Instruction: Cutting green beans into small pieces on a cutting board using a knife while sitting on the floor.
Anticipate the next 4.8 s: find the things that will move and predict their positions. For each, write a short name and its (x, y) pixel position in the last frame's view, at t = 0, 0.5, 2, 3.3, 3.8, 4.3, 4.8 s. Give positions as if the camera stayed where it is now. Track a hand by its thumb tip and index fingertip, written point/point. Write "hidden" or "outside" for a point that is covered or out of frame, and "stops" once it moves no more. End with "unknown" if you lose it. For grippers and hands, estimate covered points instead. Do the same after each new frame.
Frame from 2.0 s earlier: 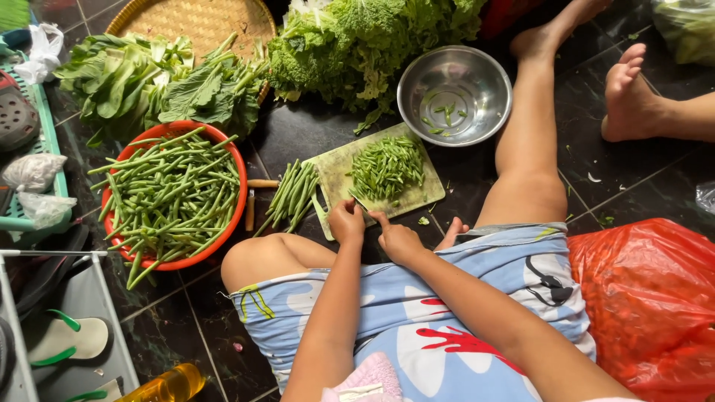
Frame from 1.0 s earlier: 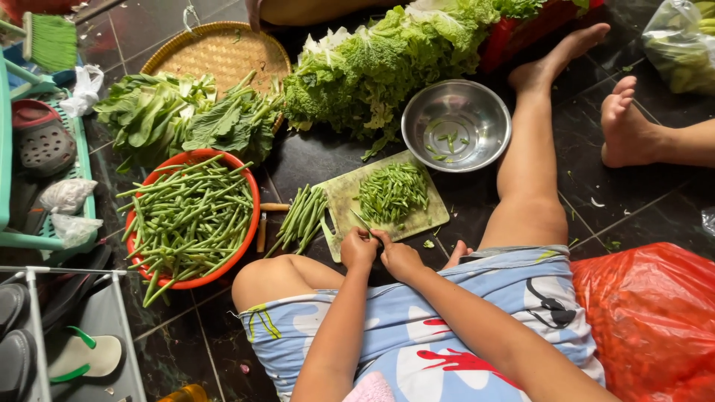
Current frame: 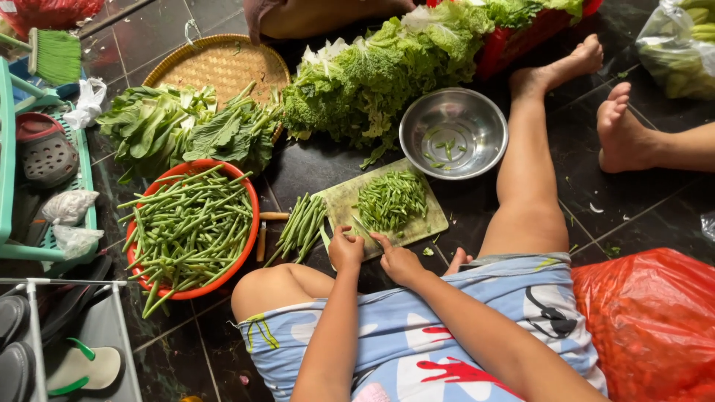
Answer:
kitchen knife: (368, 231) (374, 236) (363, 233) (373, 234) (365, 238) (393, 218) (392, 209)
left hand: (356, 240)/(351, 231) (361, 238)/(358, 232) (360, 234)/(357, 231) (356, 235)/(356, 232) (320, 227)/(312, 223) (338, 228)/(320, 225) (325, 228)/(287, 210)
right hand: (384, 254)/(375, 235) (395, 257)/(383, 239) (380, 254)/(370, 235) (396, 256)/(383, 238) (387, 260)/(372, 243) (399, 231)/(395, 215) (398, 226)/(393, 212)

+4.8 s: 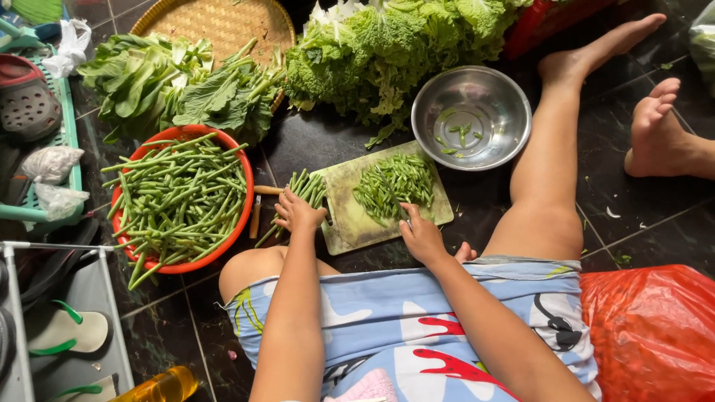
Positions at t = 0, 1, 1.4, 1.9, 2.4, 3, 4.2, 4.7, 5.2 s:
kitchen knife: (399, 202) (400, 195) (422, 188) (476, 152) (486, 156) (490, 154) (466, 168) (394, 201) (413, 198)
light green cutting board: (382, 198) (382, 198) (379, 199) (384, 203) (384, 203) (375, 207) (356, 185) (387, 165) (392, 165)
steel bowl: (471, 118) (471, 118) (471, 118) (473, 120) (474, 118) (469, 121) (467, 156) (474, 157) (474, 157)
pile of chopped green beans: (393, 185) (393, 184) (390, 188) (395, 189) (395, 188) (389, 191) (370, 156) (401, 139) (409, 139)
bunch of whole green beans: (303, 194) (289, 198) (289, 215) stops
left hand: (325, 213)/(287, 191) (301, 204)/(275, 198) (340, 214)/(314, 212) (325, 217)/(309, 211) (333, 203)/(325, 206) (319, 195)/(321, 212) (294, 199)/(303, 209) (333, 186)/(341, 197) (344, 190)/(351, 198)
right hand: (403, 221)/(400, 205) (406, 218)/(403, 202) (426, 203)/(426, 192) (461, 170)/(480, 157) (469, 168)/(491, 156) (474, 166)/(495, 154) (469, 188)/(471, 169) (412, 228)/(401, 202) (426, 224)/(419, 198)

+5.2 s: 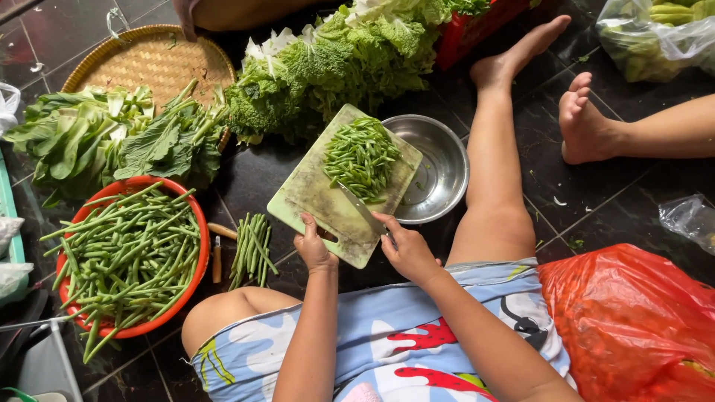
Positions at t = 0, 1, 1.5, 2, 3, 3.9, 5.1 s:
kitchen knife: (368, 216) (416, 194) (379, 205) (413, 179) (395, 199) (380, 173) (441, 145)
light green cutting board: (344, 186) (340, 182) (341, 185) (339, 186) (342, 193) (339, 204) (293, 236)
steel bowl: (418, 169) (418, 169) (418, 169) (418, 169) (418, 169) (418, 169) (425, 113)
pile of chopped green beans: (360, 157) (370, 155) (373, 157) (371, 153) (390, 156) (414, 164) (414, 117)
left hand: (304, 216)/(313, 222) (301, 216)/(310, 223) (301, 222)/(311, 230) (299, 223)/(309, 230) (304, 224)/(313, 231) (308, 231)/(320, 238) (247, 253)/(258, 261)
right hand: (384, 239)/(374, 215) (420, 223)/(418, 191) (392, 231)/(382, 207) (419, 217)/(419, 188) (403, 226)/(397, 200) (386, 202)/(382, 173) (438, 158)/(442, 150)

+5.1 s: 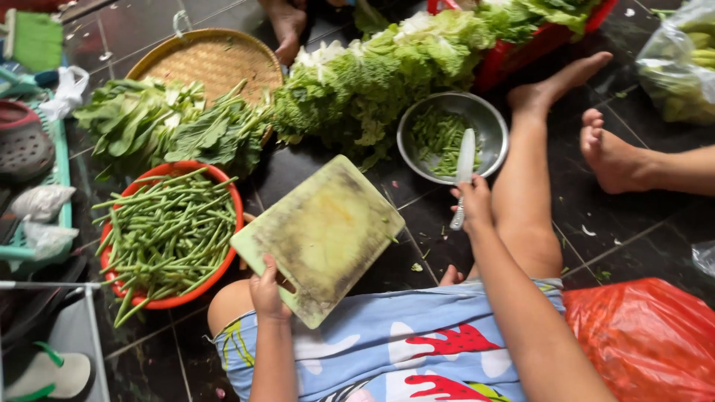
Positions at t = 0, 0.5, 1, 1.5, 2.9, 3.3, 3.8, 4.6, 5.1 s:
kitchen knife: (465, 170) (329, 224) (347, 225) (398, 228) (405, 222) (411, 220) (405, 224) (401, 220) (401, 219)
light green cutting board: (318, 240) (357, 244) (359, 233) (350, 236) stops
bunch of whole green beans: (271, 250) (271, 250) (271, 250) (267, 233) (289, 236) (293, 215) (325, 221) (321, 242) (313, 248)
single green bean: hidden hidden hidden hidden hidden (267, 276) (267, 276) (267, 276) (290, 236)
left hand: (267, 254)/(276, 264) (319, 230)/(325, 241) (318, 230)/(310, 228) (295, 238)/(248, 233) (285, 252)/(279, 244) (304, 232)/(292, 227) (341, 228)/(331, 221) (334, 239)/(310, 230) (293, 253)/(293, 249)
right hand: (461, 182)/(465, 175) (342, 238)/(338, 223) (359, 245)/(355, 227) (401, 243)/(404, 232) (409, 243)/(415, 240) (414, 238)/(421, 231) (409, 244)/(414, 234) (404, 240)/(411, 230) (404, 239)/(412, 229)

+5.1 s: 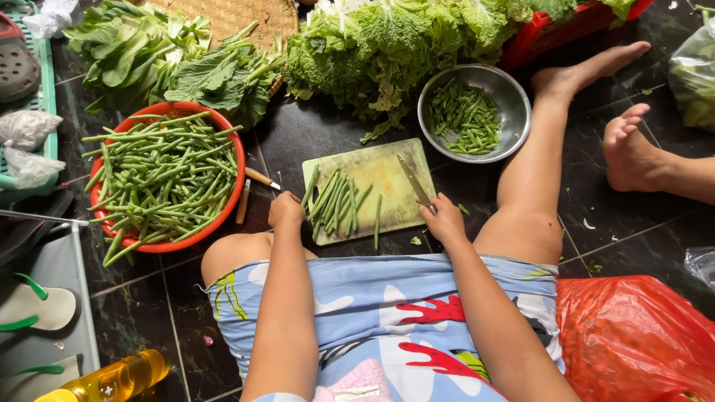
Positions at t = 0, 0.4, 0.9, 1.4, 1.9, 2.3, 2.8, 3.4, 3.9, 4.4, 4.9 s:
kitchen knife: (417, 188) (416, 187) (417, 186) (416, 188) (419, 185) (419, 183) (404, 203) (396, 200) (379, 206) stops
light green cutting board: (371, 191) (371, 191) (371, 191) (371, 191) (371, 191) (371, 191) (361, 196) (346, 195) stops
single green bean: (378, 221) (378, 221) (378, 221) (378, 221) (378, 221) (384, 203) (378, 204) (372, 200) stops
single green bean: (309, 188) (313, 192) (317, 185) (326, 167) (306, 180) stops
left hand: (300, 209)/(300, 204) (308, 222)/(304, 214) (300, 208)/(297, 202) (318, 191)/(311, 190) (376, 216)/(362, 215) (380, 222)/(381, 208) (375, 220)/(375, 210) (371, 214)/(372, 201) (374, 211)/(370, 198) stops
right hand: (418, 208)/(426, 199) (416, 208)/(423, 201) (416, 207)/(421, 202) (415, 208)/(422, 201) (412, 207)/(422, 200) (420, 207)/(428, 198) (407, 219)/(409, 210) (401, 220)/(403, 206) (392, 242)/(384, 210) (389, 241)/(383, 210) (383, 241)/(381, 213)

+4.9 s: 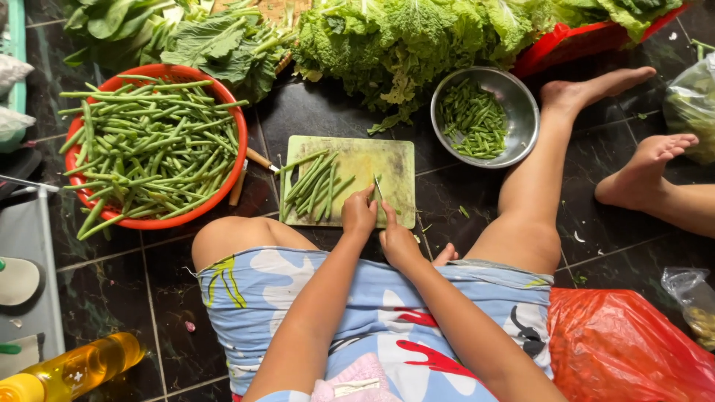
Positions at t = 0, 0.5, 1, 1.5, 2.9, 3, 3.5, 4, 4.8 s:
single green bean: (374, 190) (371, 192) (370, 193) (369, 193) (367, 192) (367, 191) (368, 193) (366, 193) (360, 194)

